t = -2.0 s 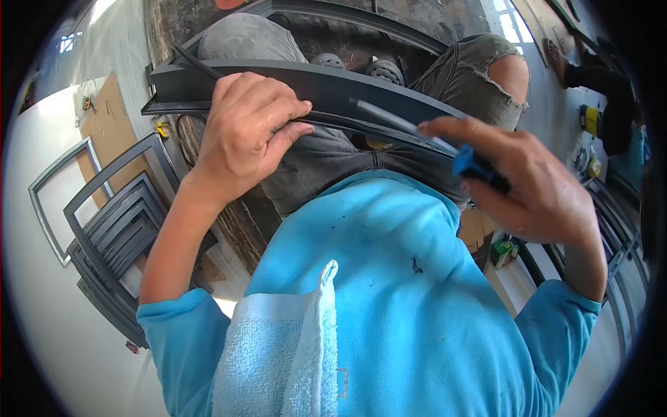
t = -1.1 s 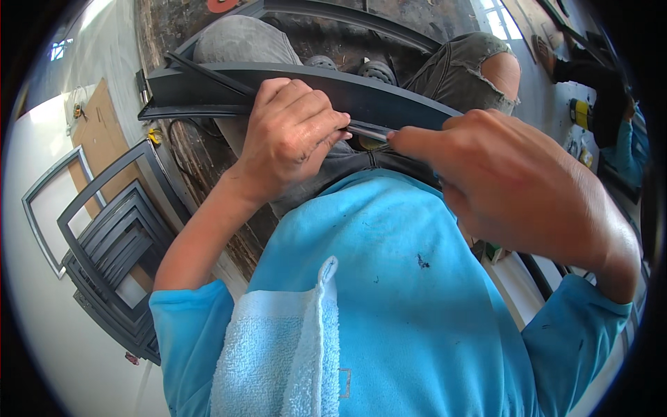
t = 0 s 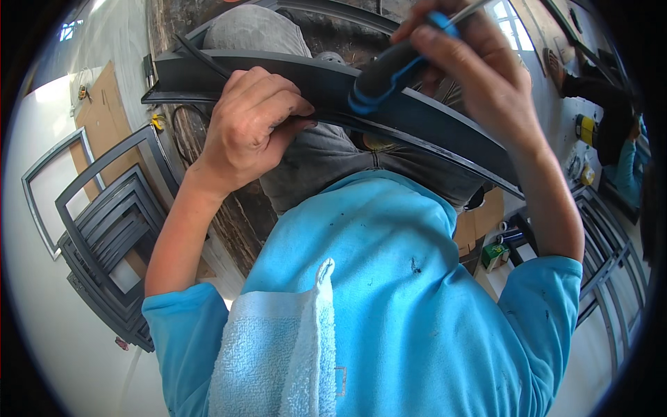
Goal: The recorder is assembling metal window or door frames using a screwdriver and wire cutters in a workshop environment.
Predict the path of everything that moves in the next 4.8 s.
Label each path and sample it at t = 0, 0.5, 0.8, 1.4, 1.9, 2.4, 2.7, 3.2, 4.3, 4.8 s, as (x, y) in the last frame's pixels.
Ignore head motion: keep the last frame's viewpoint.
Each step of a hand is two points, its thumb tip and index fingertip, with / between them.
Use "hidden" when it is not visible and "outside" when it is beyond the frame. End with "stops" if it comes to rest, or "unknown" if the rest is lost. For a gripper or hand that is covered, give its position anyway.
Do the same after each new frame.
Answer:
blue and black screwdriver: (429, 36) (442, 27) (438, 23) (421, 14) (409, 9) (381, 16) (356, 37) (362, 28) (381, 36) (358, 36)
dark gray metal window frame: (344, 92) (336, 89) (329, 89) (332, 93) (335, 95) (346, 94) (340, 93) (350, 104) stops
black rubber seal strip: (315, 117) (319, 115) (322, 116) (321, 118) (320, 119) (312, 111) (290, 112) (288, 112) (298, 114) (301, 116)
left hand: (298, 122)/(305, 106) (296, 123)/(311, 104) (301, 123)/(315, 105) (306, 122)/(312, 112) (310, 122)/(313, 111) (308, 124)/(298, 109) (284, 119)/(274, 105) (286, 117)/(277, 103) (279, 119)/(294, 106) (290, 119)/(294, 109)
right hand: (436, 24)/(427, 8) (444, 18)/outside (449, 6)/outside outside (379, 32)/(382, 15) (376, 40)/(370, 9) (364, 16)/outside (360, 29)/(365, 2) (362, 39)/(363, 18) (339, 44)/(349, 21)

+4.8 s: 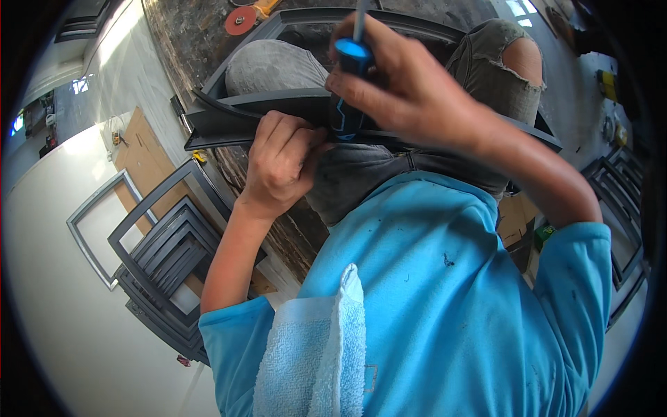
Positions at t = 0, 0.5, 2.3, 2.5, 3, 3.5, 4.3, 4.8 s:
blue and black screwdriver: (352, 60) (324, 57) (578, 184) (556, 180) (595, 125) (624, 128) (413, 72) (411, 91)
dark gray metal window frame: (370, 117) (368, 121) (398, 119) (410, 116) (440, 102) (426, 121) (423, 124) (419, 128)
black rubber seal strip: (327, 139) (306, 138) (323, 135) (334, 131) (372, 144) (349, 157) (382, 153) (382, 155)
left hand: (319, 142)/(319, 134) (302, 142)/(294, 133) (252, 146)/(242, 104) (240, 146)/(236, 101) (308, 171)/(298, 146) (333, 169)/(338, 155) (360, 161)/(374, 148) (378, 162)/(375, 155)
right hand: (337, 73)/(341, 47) (315, 64)/(314, 38) (568, 167)/(579, 153) (548, 170)/(559, 158) (584, 114)/(585, 104) (602, 116)/(604, 87) (404, 93)/(392, 57) (405, 86)/(399, 50)

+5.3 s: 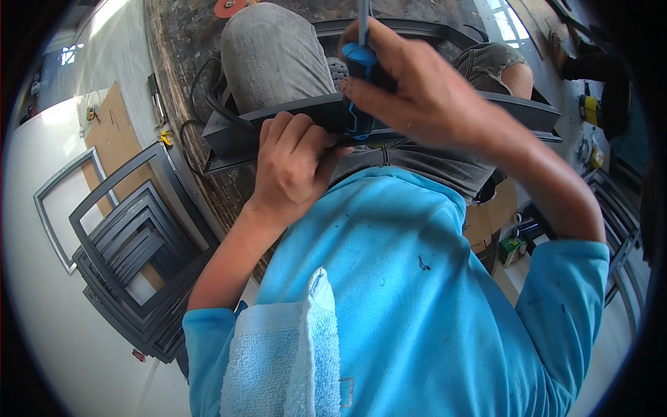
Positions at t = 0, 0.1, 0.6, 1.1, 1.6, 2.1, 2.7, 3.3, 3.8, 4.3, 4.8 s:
blue and black screwdriver: (359, 63) (357, 48) (342, 65) (358, 49) (329, 82) (345, 36) (323, 79) (320, 54) (303, 53) (282, 90) (272, 57)
dark gray metal window frame: (386, 117) (384, 113) (379, 120) (381, 120) (382, 124) (377, 120) (382, 124) (373, 125) (367, 125) (376, 130) (367, 126)
black rubber seal strip: (339, 143) (337, 142) (328, 150) (330, 146) (325, 152) (321, 149) (318, 151) (305, 154) (294, 158) (281, 165) (274, 165)
left hand: (343, 149)/(328, 142) (341, 151)/(325, 143) (329, 155)/(318, 148) (331, 157)/(318, 149) (325, 155)/(313, 149) (306, 156)/(311, 150) (299, 158)/(303, 153) (289, 161)/(292, 155) (281, 164)/(285, 158) (266, 170)/(270, 167) (263, 170)/(263, 167)
right hand: (362, 61)/(355, 32) (370, 43)/(366, 17) (348, 96)/(334, 66) (335, 85)/(346, 61) (329, 82)/(332, 55) (340, 33)/(342, 16) (314, 94)/(327, 75) (304, 71)/(323, 50) (292, 74)/(315, 68) (265, 112)/(287, 90) (256, 78)/(257, 38)

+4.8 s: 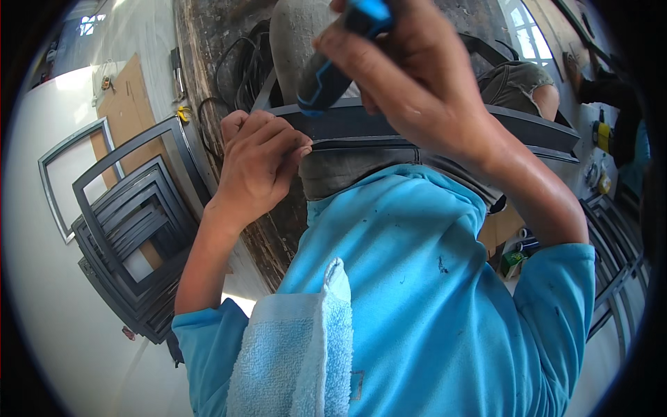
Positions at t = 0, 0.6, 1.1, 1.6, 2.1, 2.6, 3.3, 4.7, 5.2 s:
blue and black screwdriver: (356, 29) (359, 63) (334, 60) (325, 73) (318, 83) (384, 68) (433, 71) (383, 118) (442, 161)
dark gray metal window frame: (412, 120) (411, 123) (404, 123) (409, 120) (409, 125) (401, 121) (403, 120) (382, 123) (383, 123)
black rubber seal strip: (314, 144) (324, 143) (317, 145) (317, 145) (313, 149) (346, 145) (338, 146) (296, 147) (307, 149)
left hand: (301, 147)/(301, 144) (306, 159)/(319, 142) (318, 151)/(309, 138) (316, 152)/(308, 142) (315, 154)/(302, 145) (341, 152)/(340, 143) (338, 155)/(326, 149) (283, 150)/(288, 142) (288, 156)/(301, 140)
right hand: (339, 44)/(341, 9) (340, 82)/(347, 54) (321, 78)/(339, 54) (311, 88)/(333, 69) (307, 98)/(329, 80) (370, 88)/(376, 63) (417, 91)/(402, 59) (411, 144)/(380, 109) (474, 181)/(441, 146)

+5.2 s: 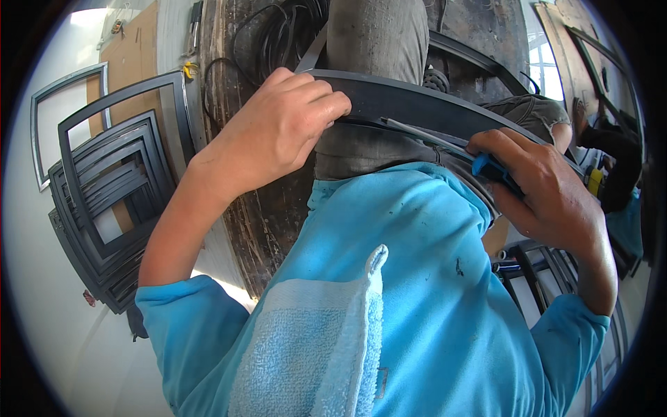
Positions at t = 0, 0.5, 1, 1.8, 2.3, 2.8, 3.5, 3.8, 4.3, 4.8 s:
blue and black screwdriver: (476, 163) (470, 165) (459, 163) (491, 141) (480, 149) (453, 151) (365, 135) (463, 141) (490, 115) (467, 78)
dark gray metal window frame: (432, 113) (428, 112) (419, 110) (421, 112) (420, 108) (416, 108) (387, 101) (412, 107) (429, 112) (422, 111)
black rubber seal strip: (344, 120) (349, 121) (358, 122) (369, 126) (367, 125) (343, 122) (343, 122) (352, 123) (380, 126) (345, 119)
left hand: (320, 123)/(341, 109) (334, 125)/(339, 114) (343, 132)/(349, 119) (358, 134)/(361, 127) (361, 133)/(358, 124) (336, 130)/(336, 115) (335, 131)/(334, 120) (345, 131)/(345, 122) (368, 134)/(372, 128) (334, 130)/(334, 116)
right hand: (502, 188)/(479, 148) (507, 185)/(473, 150) (505, 185)/(471, 156) (525, 169)/(492, 132) (518, 172)/(485, 131) (490, 168)/(457, 135) (445, 163)/(410, 145) (496, 147)/(456, 113) (512, 140)/(484, 95) (467, 86)/(453, 44)

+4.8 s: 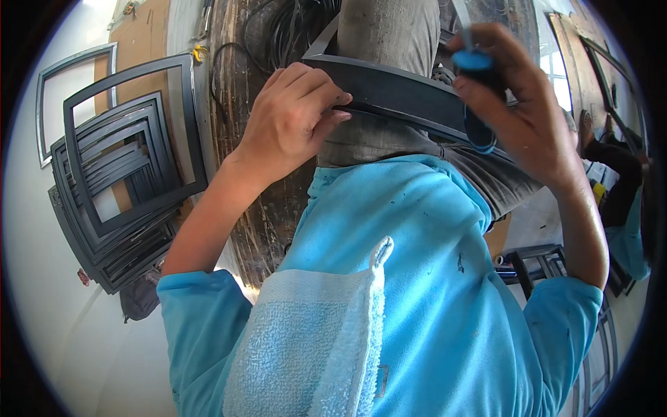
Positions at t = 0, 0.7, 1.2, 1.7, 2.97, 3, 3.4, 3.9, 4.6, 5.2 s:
blue and black screwdriver: (473, 69) (400, 21) (401, 21) (373, 36) (380, 14) (367, 45) outside (346, 2) (380, 9) (433, 146)
dark gray metal window frame: (427, 102) (421, 104) (429, 104) (429, 111) (435, 111) (443, 113) (428, 110) (420, 109) (429, 111) (416, 102)
black rubber seal strip: (350, 105) (335, 109) (337, 108) (332, 110) (325, 113) (325, 111) (321, 113) (314, 115) (322, 115) (335, 113)
left hand: (339, 115)/(340, 101) (329, 115)/(324, 106) (337, 116)/(328, 102) (332, 118)/(321, 104) (326, 125)/(312, 112) (329, 122)/(314, 109) (323, 123)/(313, 108) (315, 125)/(304, 109) (327, 123)/(318, 109) (332, 122)/(329, 107)
right hand: (473, 77)/(461, 36) (413, 5)/outside (402, 2)/outside (373, 22)/(371, 7) (370, 16)/(374, 16) (357, 45)/(362, 36) (369, 17)/(361, 0) (345, 1)/outside (371, 36)/(367, 6) (463, 171)/(418, 129)

